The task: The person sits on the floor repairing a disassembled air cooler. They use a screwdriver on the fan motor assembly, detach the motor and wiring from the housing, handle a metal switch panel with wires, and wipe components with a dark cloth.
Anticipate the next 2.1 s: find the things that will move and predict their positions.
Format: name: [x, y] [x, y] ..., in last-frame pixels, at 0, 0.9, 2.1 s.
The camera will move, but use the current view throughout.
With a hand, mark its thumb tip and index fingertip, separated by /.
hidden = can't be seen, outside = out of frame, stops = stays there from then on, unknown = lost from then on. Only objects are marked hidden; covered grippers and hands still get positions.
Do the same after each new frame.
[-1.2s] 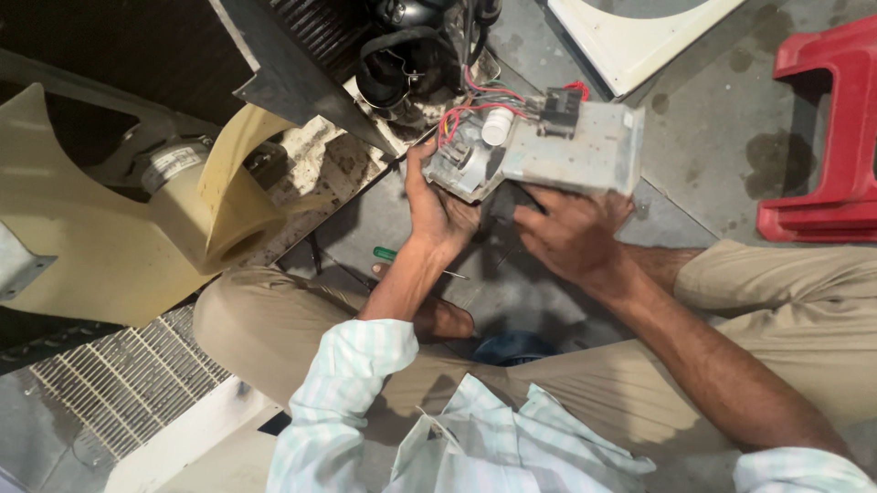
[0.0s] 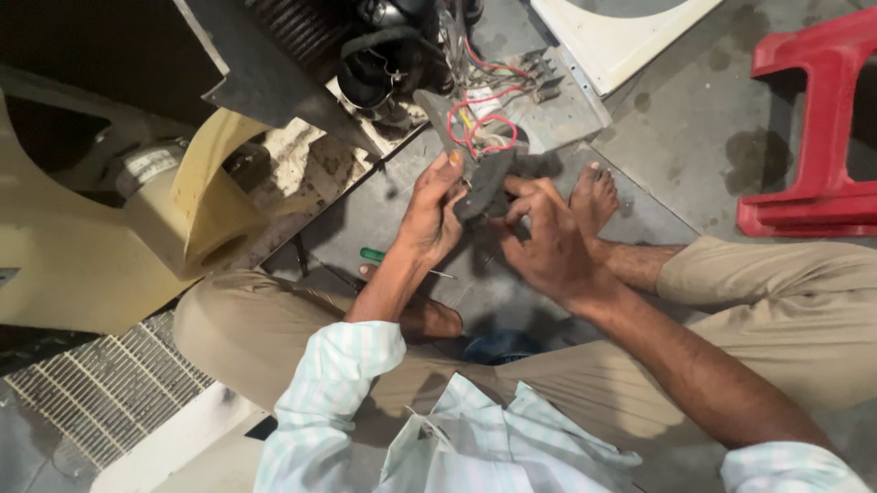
metal switch panel with wires: [518, 115] [459, 92] [472, 174]
dark cloth: [485, 188] [537, 223] [540, 264]
left hand: [457, 156]/[478, 141] [397, 141]/[417, 128] [373, 115]/[437, 110]
right hand: [499, 216]/[518, 202] [544, 215]/[546, 176] [552, 166]/[525, 173]

